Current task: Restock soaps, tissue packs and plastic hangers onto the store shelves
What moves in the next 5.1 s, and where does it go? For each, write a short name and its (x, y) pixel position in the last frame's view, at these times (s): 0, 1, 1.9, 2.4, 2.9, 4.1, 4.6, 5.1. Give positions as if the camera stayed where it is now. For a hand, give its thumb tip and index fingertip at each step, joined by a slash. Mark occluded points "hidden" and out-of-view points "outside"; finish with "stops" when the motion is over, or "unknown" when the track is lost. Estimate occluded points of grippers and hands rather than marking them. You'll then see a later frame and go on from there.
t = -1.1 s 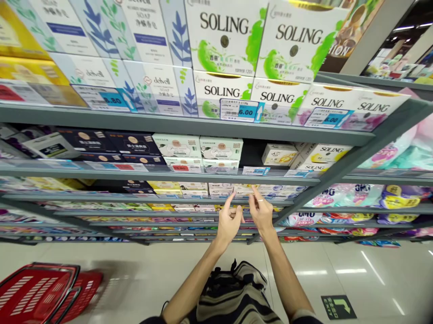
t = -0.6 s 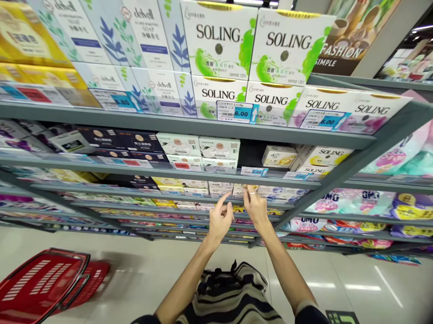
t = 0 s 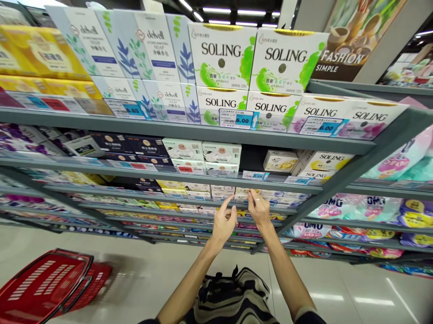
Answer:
white and yellow soap box: (281, 161) (281, 161) (281, 161) (281, 161) (281, 161) (281, 161) (279, 161) (263, 156)
left hand: (236, 206)/(234, 196) (241, 203)/(235, 191) (245, 205)/(234, 193) (245, 204)/(235, 193) (242, 204)/(236, 196) (221, 239)/(225, 241) (215, 288)/(218, 285) outside/(218, 321)
right hand: (250, 196)/(247, 189) (261, 203)/(258, 196) (257, 205)/(258, 197) (256, 205)/(259, 196) (255, 207)/(259, 197) (236, 231)/(234, 226) (280, 168)/(273, 156) (270, 162)/(266, 148)

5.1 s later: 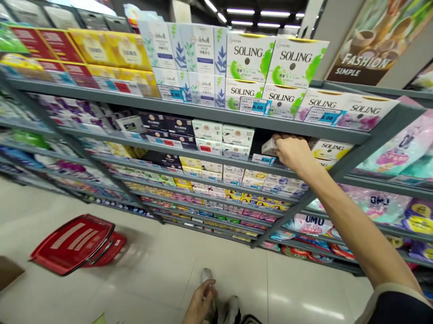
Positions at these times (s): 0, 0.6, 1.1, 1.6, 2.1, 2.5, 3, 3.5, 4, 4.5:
white and yellow soap box: (272, 146) (245, 265) (248, 229) (255, 185) (256, 182) (257, 180) stops
left hand: (217, 284)/(217, 283) (234, 261)/(239, 248) (237, 225)/(241, 218) (248, 189)/(245, 179) (246, 187)/(243, 181) (246, 190)/(245, 180) (248, 194)/(245, 178) stops
right hand: (277, 148)/(275, 137) (244, 266)/(246, 249) (248, 238)/(258, 221) (259, 191)/(268, 181) (262, 187)/(268, 179) (262, 186)/(267, 178) (262, 185)/(268, 177) (261, 184)/(267, 177) (262, 183)/(268, 176) (262, 181)/(267, 177)

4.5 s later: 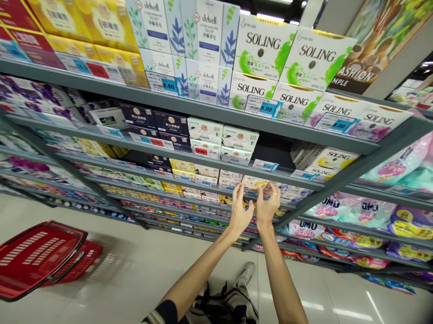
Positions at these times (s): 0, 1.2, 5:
left hand: (249, 202)/(244, 182) (249, 203)/(243, 184) (35, 287)/(42, 285)
right hand: (262, 188)/(267, 183) (260, 189)/(266, 186) (64, 261)/(66, 254)

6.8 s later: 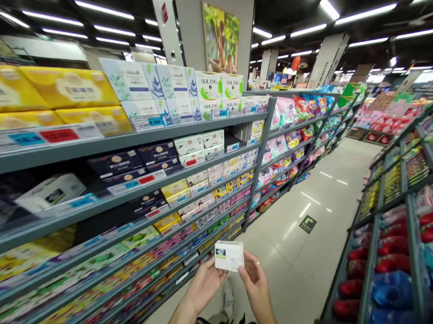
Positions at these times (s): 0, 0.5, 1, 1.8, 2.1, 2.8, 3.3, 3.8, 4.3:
white soap box with navy logo: (229, 256) (244, 217) (244, 222) (247, 165) (238, 136) (232, 137) (232, 141) (233, 143) (233, 145)
left hand: (222, 256)/(226, 248) (238, 210)/(241, 210) (239, 220)/(241, 219) (251, 164)/(243, 159) (240, 139)/(236, 132) (233, 136)/(232, 133) (232, 144)/(233, 139) (234, 140)/(231, 138) (233, 144)/(232, 142)
right hand: (241, 266)/(242, 252) (254, 216)/(255, 211) unknown

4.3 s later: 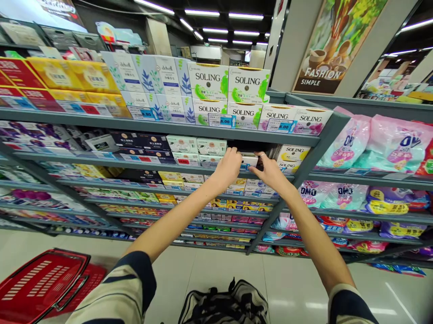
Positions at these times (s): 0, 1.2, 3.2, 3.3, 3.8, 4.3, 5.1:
white soap box with navy logo: (248, 162) (240, 160) stops
white soap box with navy logo: (101, 143) (101, 143) (101, 143) (101, 143) (101, 143) (105, 138) (78, 198)
left hand: (238, 161)/(241, 160) (201, 186)/(208, 186) (163, 254)/(163, 258) (161, 245)/(161, 249) (118, 238)/(129, 242) (79, 258)/(94, 260) (102, 229)/(75, 210)
right hand: (250, 167)/(251, 154) (248, 166)/(250, 149) (238, 252)/(234, 250) (238, 242)/(234, 239) (85, 193)/(81, 189) (82, 136)/(98, 132) (73, 211)/(65, 195)

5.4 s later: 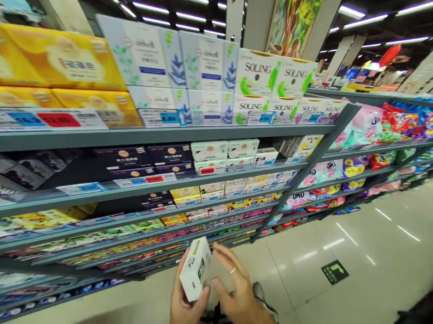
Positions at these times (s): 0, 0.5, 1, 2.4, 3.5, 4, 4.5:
white soap box with navy logo: (196, 268) (292, 233) (299, 164) (296, 147) (280, 157) (278, 157) (283, 156)
left hand: (205, 280)/(186, 252) (289, 236)/(290, 225) (299, 169)/(293, 162) (267, 156)/(273, 149) (277, 155)/(278, 153) (276, 156)/(276, 152) (262, 167)/(258, 164)
right hand: (210, 285)/(212, 251) (307, 232)/(297, 218) (315, 163)/(305, 153) (311, 151)/(307, 140) (295, 156)/(286, 149) (290, 154)/(283, 151) (285, 157)/(278, 153)

